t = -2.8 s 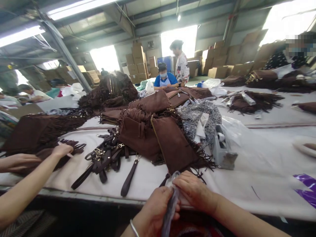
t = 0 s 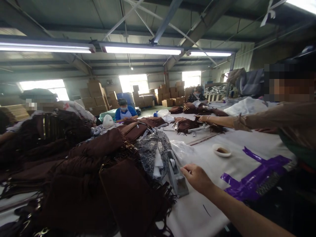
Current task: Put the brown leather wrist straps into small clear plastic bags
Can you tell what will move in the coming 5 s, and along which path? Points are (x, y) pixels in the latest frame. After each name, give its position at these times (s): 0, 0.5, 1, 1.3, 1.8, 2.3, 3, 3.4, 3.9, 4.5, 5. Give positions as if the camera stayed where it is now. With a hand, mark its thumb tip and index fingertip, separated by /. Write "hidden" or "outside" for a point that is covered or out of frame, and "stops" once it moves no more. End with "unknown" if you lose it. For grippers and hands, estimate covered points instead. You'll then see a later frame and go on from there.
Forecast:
piece of clear tape: hidden (178, 175) (181, 206) outside hidden hidden hidden hidden hidden hidden hidden
right hand: (182, 170)/(184, 175) (181, 178)/(182, 180) (182, 211)/(184, 214) outside outside outside outside outside outside outside outside

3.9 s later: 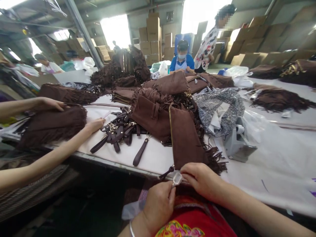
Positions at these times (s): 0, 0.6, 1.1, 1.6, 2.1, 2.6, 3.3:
brown fringed zipper pouch: (188, 140) (188, 140) (188, 140) (188, 140) (188, 140) (188, 140) (194, 129)
brown wrist strap in clear plastic sleeve: (174, 183) (169, 185) (175, 176) (178, 192) (178, 190) (184, 180) (203, 180)
left hand: (173, 187)/(177, 192) (172, 183)/(174, 193) (176, 182)/(179, 188) (183, 179)/(187, 188) (182, 175)/(185, 185) (190, 179)/(190, 190) (195, 152)/(198, 160)
right hand: (185, 178)/(185, 184) (173, 185)/(174, 186) (184, 179)/(182, 189) (180, 172)/(186, 183) (178, 170)/(183, 181) (185, 169)/(190, 182) (204, 153)/(207, 161)

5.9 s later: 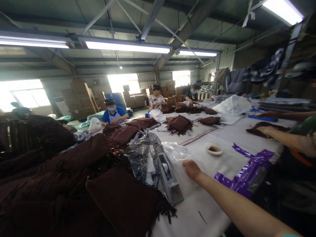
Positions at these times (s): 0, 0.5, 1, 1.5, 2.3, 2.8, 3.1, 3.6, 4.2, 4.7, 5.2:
brown fringed zipper pouch: hidden hidden (126, 211) (126, 215) (122, 219) (123, 218) (122, 218) (125, 214) (125, 216) stops
small clear plastic bag: (179, 157) (183, 165) outside outside outside outside outside outside outside outside outside
right hand: (181, 166)/(182, 164) (186, 171)/(190, 175) outside outside outside outside outside outside outside outside outside

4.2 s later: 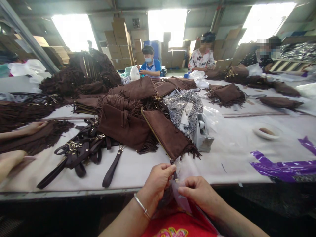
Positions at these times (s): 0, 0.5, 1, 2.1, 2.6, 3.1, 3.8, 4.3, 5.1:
brown wrist strap in clear plastic sleeve: hidden hidden hidden (173, 186) (173, 188) (172, 190) (171, 190) (173, 183) (175, 175)
small clear plastic bag: (181, 186) (175, 183) (171, 181) (166, 171) (168, 171) (170, 172) (170, 171) (172, 169) (175, 167)
left hand: (177, 166)/(173, 172) (173, 165)/(172, 172) (167, 171)/(166, 176) (167, 158)/(168, 166) unknown
right hand: (178, 190)/(182, 197) (176, 174)/(180, 183) (175, 169)/(173, 168) (173, 164)/(168, 164) (171, 164)/(171, 168) (169, 161)/(167, 162) (171, 164)/(173, 169) (217, 134)/(216, 130) (209, 143)/(208, 146)

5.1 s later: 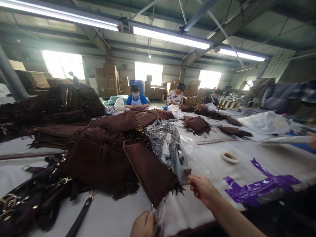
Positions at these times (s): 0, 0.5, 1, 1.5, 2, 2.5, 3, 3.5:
brown fringed zipper pouch: (150, 173) (151, 174) (150, 174) (149, 176) (151, 176) (150, 176) (149, 179) (148, 181)
brown wrist strap in clear plastic sleeve: (159, 225) outside outside outside hidden hidden hidden hidden
small clear plastic bag: (159, 213) (160, 218) (154, 227) (152, 230) (153, 225) (152, 228) (148, 227) (147, 228)
piece of clear tape: (187, 176) (169, 206) hidden hidden hidden hidden hidden hidden
left hand: (152, 213)/(153, 225) (152, 215)/(156, 228) (156, 226)/(156, 231) (150, 227)/(151, 231) (150, 220)/(152, 232) (149, 219)/(151, 232) (148, 227)/outside (150, 231)/outside
right hand: (188, 176)/(188, 180) (173, 208)/(176, 217) (150, 216)/(158, 224) (149, 225)/(158, 235) (154, 224)/(153, 231) (156, 219)/(155, 229) (149, 222)/outside (147, 225)/(147, 236)

